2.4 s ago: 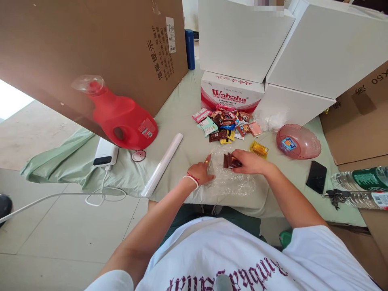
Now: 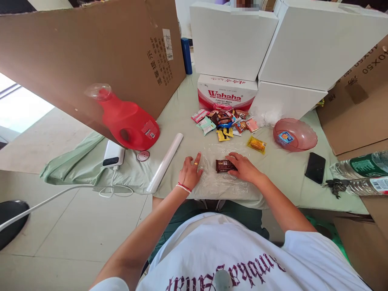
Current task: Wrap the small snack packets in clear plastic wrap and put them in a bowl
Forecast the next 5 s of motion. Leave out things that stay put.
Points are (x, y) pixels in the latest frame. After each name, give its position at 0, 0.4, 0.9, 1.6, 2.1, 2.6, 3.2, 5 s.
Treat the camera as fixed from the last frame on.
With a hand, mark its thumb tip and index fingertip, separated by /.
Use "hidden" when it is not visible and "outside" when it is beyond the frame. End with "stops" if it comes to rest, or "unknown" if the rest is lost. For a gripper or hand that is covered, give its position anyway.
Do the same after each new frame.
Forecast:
brown chocolate snack packet: (226, 164) (226, 164) (226, 164) (223, 162) (223, 165) (227, 165) (228, 165) (253, 145)
dark brown snack packet: (225, 166) (226, 166) (226, 166) (223, 163) (223, 165) (227, 165) (228, 165) (253, 145)
clear plastic wrap sheet: (226, 178) (225, 175) (226, 160) (220, 162) (221, 165) (227, 165) (228, 165) (253, 145)
left hand: (199, 169)/(200, 154) (201, 183)/(206, 180) (188, 156)/(190, 155) (214, 173)/(221, 171) (209, 166)/(206, 166) (220, 164)/(227, 164) (225, 166)/(227, 167) (207, 165)/(208, 167)
right hand: (230, 171)/(225, 157) (242, 186)/(237, 187) (239, 147)/(238, 143) (228, 169)/(220, 168) (229, 170)/(220, 168) (238, 166)/(231, 162) (229, 158)/(229, 159) (258, 138)/(262, 141)

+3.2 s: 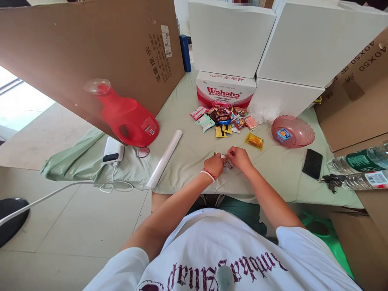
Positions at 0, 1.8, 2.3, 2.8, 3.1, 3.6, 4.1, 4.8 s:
brown chocolate snack packet: (227, 161) (251, 142) (290, 123) (288, 127) stops
dark brown snack packet: (227, 161) (251, 142) (290, 123) (288, 127) stops
clear plastic wrap sheet: (227, 161) (251, 141) (290, 123) (288, 127) stops
clear plastic wrap sheet: hidden (205, 172) (198, 182) (205, 178) (224, 181) (221, 175) (219, 175) (210, 165)
left hand: (223, 162)/(226, 163) (206, 161)/(207, 163) (200, 180)/(193, 177) (210, 178)/(204, 170) (227, 183)/(223, 168) (219, 174)/(216, 170) (213, 167)/(210, 174) (203, 164)/(208, 170)
right hand: (228, 154)/(227, 155) (255, 134)/(260, 138) (301, 118)/(296, 120) unknown

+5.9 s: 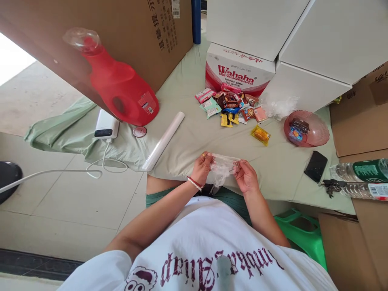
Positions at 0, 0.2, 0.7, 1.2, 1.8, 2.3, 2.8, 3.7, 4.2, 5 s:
clear plastic wrap sheet: (222, 168) (223, 170) (219, 171) (221, 166) (229, 158) (231, 154) (225, 155) (220, 155) (225, 160) (225, 161)
left hand: (211, 151)/(212, 160) (213, 153)/(209, 162) (209, 149)/(205, 157) (206, 151)/(199, 154) (217, 151)/(211, 160) (231, 155)/(226, 151) (211, 146)/(212, 149) (191, 146)/(192, 146) (212, 158)/(211, 145) (214, 160)/(211, 144)
right hand: (239, 161)/(240, 163) (238, 159)/(240, 162) (236, 166)/(236, 167) (243, 156)/(242, 160) (244, 151)/(241, 156) (236, 155)/(234, 159) (239, 151)/(235, 155) (246, 145)/(245, 148) (251, 148)/(250, 148) (242, 157)/(241, 153)

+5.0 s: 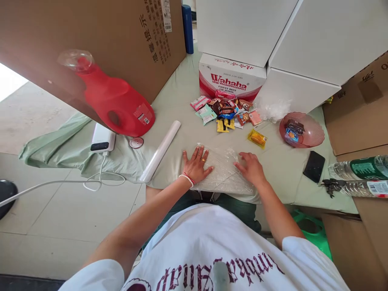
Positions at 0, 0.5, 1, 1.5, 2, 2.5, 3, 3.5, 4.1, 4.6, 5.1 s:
clear plastic wrap sheet: (223, 168) (222, 164) (215, 169) (215, 169) (215, 169) (215, 169) (215, 169) (215, 169) (215, 171) (216, 164) (217, 159)
mint green snack packet: (206, 114) (206, 114) (206, 114) (199, 117) (218, 131) (211, 163) (214, 165) (217, 168) stops
dark brown snack packet: (217, 108) (217, 108) (213, 106) (201, 110) (222, 133) (217, 164) (208, 161) (217, 161) stops
left hand: (213, 166)/(209, 151) (206, 167)/(206, 151) stops

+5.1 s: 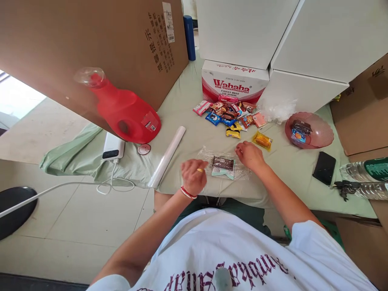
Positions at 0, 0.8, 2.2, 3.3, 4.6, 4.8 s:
clear plastic wrap sheet: (223, 163) (225, 166) (226, 167) (223, 161) (311, 134) (312, 135)
mint green snack packet: (222, 171) (226, 172) (226, 166) (223, 161) (311, 134) (312, 135)
left hand: (202, 167)/(207, 161) (217, 174)/(226, 166) (226, 170)/(225, 164) (197, 176)/(204, 174) (198, 165)/(197, 152) (198, 164)/(198, 149)
right hand: (236, 151)/(236, 151) (222, 155)/(223, 156) (226, 183)/(218, 177) (207, 170)/(216, 160) (319, 117)/(318, 123) (316, 104)/(311, 103)

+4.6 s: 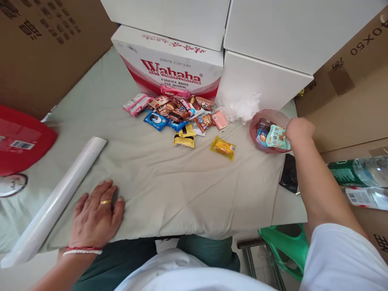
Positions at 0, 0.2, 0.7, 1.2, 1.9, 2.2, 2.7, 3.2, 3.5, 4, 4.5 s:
clear plastic wrap sheet: hidden hidden (244, 110) (238, 136) (169, 193) (162, 201) (155, 204) (160, 212) (172, 198) (158, 202) (150, 233)
crumpled plastic wrap wad: hidden hidden hidden (256, 144) (180, 211) (188, 215) (190, 235) (188, 240) (185, 235) (222, 175) (219, 134)
left hand: (123, 200)/(122, 178) (123, 199)/(119, 175) (123, 199)/(121, 177) (122, 199)/(120, 189) (145, 195)/(146, 191) (125, 200)/(127, 202) (116, 219)/(120, 206) (113, 212)/(116, 202) (130, 211)/(134, 218) (145, 213)/(149, 210) (132, 228)/(142, 226)
right hand: (286, 116)/(284, 123) (282, 100)/(277, 98) (251, 102)/(252, 104) (256, 131)/(256, 130) (194, 187)/(201, 182) (198, 189)/(206, 186) (205, 194)/(207, 185) (200, 202)/(208, 196) (200, 201)/(207, 198) (238, 149)/(242, 152) (157, 224)/(164, 206)

